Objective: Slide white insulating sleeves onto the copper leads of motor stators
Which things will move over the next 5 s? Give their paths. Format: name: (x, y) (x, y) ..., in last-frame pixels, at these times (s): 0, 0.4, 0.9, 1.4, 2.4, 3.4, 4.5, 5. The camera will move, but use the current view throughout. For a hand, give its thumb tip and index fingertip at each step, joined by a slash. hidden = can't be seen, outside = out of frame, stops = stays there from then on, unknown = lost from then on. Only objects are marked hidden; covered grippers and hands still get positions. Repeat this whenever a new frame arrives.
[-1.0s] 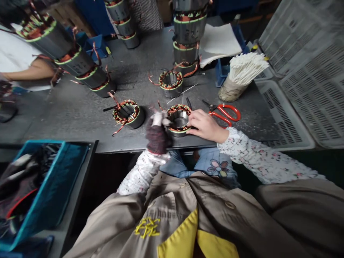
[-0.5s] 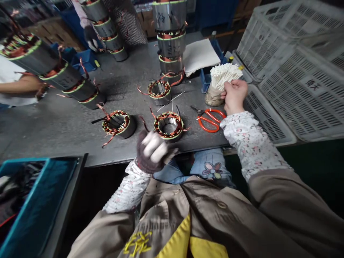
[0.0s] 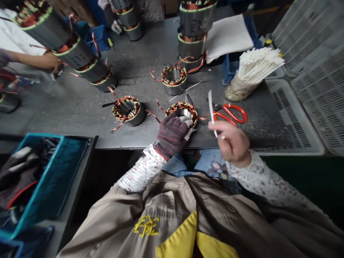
copper-wound motor stator: (181, 118) (181, 119) (181, 119) (181, 119) (182, 118) (179, 119) (188, 120) (191, 120)
thin white sleeve strip: (212, 113) (200, 136) (200, 134) (195, 128) (196, 128) (197, 127) (208, 104) (197, 94)
left hand: (193, 130)/(192, 124) (192, 130)/(189, 111) (195, 130)/(188, 107) (194, 130)/(187, 107) (194, 127)/(194, 123) (192, 129)/(188, 123) (175, 129)/(181, 126) (186, 137)/(185, 135)
right hand: (218, 138)/(215, 139) (209, 145)/(207, 148) (213, 142)/(212, 148) (201, 130)/(200, 135) (228, 121)/(224, 136) (208, 130)/(204, 139) (186, 133)/(188, 133) unknown

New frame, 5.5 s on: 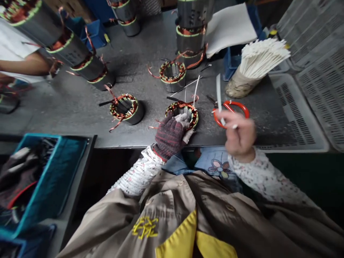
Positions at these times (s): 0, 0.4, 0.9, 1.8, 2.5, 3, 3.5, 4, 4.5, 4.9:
copper-wound motor stator: (182, 118) (182, 119) (181, 118) (181, 118) (184, 118) (188, 118) (188, 116) (181, 117) stops
thin white sleeve strip: (219, 99) (204, 135) (195, 128) (192, 128) (188, 117) (192, 104) (189, 98) hidden hidden hidden
left hand: (193, 131)/(189, 126) (194, 131)/(189, 109) (192, 126)/(194, 121) (192, 130)/(195, 124) (200, 131)/(199, 127) unknown
right hand: (227, 125)/(223, 122) (218, 144)/(212, 148) (198, 128)/(198, 135) (194, 131)/(200, 139) (190, 98)/(190, 110) (196, 133)/(189, 128) unknown

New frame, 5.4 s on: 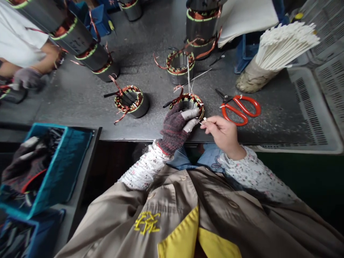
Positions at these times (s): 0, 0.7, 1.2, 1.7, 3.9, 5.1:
copper-wound motor stator: (187, 111) (186, 111) (187, 111) (189, 114) hidden (109, 80)
copper-wound motor stator: (181, 67) (181, 67) (181, 67) (181, 67) (181, 67) (175, 96)
thin white sleeve strip: (202, 122) (199, 121) (207, 125) (212, 111) hidden hidden
left hand: (195, 120)/(198, 110) (198, 121)/(201, 118) (199, 125)/(193, 123) (200, 131)/(197, 118) unknown
right hand: (204, 122)/(201, 127) (200, 123)/(207, 132) (224, 116)/(225, 130) (224, 110)/(226, 106) (225, 110)/(227, 106) (227, 107)/(228, 106)

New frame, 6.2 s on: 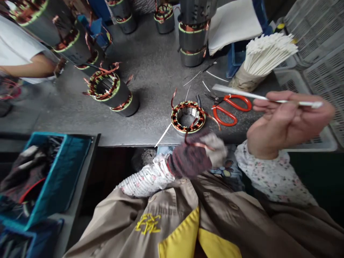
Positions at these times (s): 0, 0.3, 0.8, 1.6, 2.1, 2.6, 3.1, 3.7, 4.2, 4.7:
thin white sleeve strip: (263, 97) (201, 112) (209, 90) (209, 139) (204, 127) (204, 128) (200, 129) (211, 123) (201, 115) (201, 116)
right hand: (292, 106)/(283, 106) (215, 132)/(209, 130) (223, 100)/(216, 100) (225, 154)/(220, 158) (206, 126)/(202, 131) (210, 128)/(207, 136) (203, 132)/(210, 141) (224, 110)/(227, 125) (189, 132)/(192, 129) (202, 125)/(207, 125)

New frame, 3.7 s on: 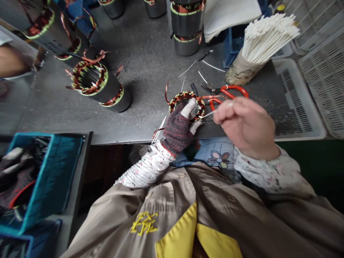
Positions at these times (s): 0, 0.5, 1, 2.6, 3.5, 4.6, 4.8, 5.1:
copper-wound motor stator: (187, 109) (186, 108) (189, 108) (179, 108) (178, 110) (175, 112) stops
thin white sleeve strip: (209, 115) (198, 107) (200, 106) (188, 83) stops
left hand: (200, 120)/(198, 99) (187, 127)/(192, 112) unknown
right hand: (223, 100)/(226, 116) (186, 126)/(189, 122) (199, 118)/(204, 118) (265, 56)/(271, 58) unknown

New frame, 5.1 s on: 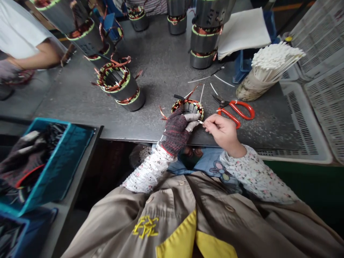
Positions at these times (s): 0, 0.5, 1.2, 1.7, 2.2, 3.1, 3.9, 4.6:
copper-wound motor stator: (188, 114) (187, 115) (188, 113) (192, 116) (196, 116) (190, 113) stops
thin white sleeve strip: (201, 122) (202, 123) (207, 122) (198, 113) (199, 102) (187, 93) stops
thin white sleeve strip: hidden hidden hidden hidden hidden (244, 93) (207, 131) (204, 124)
left hand: (197, 120)/(199, 118) (197, 122)/(200, 118) (197, 123)/(198, 117) (206, 130)/(206, 127) (188, 124)/(186, 125) (199, 126)/(198, 122) (199, 126)/(199, 107) (199, 120)/(202, 118)
right hand: (204, 121)/(204, 127) (204, 121)/(205, 128) (209, 125)/(210, 135) (207, 91)/(205, 108) (200, 130)/(195, 128) (242, 114)/(239, 114) (217, 131)/(214, 142) (207, 122)/(205, 130)

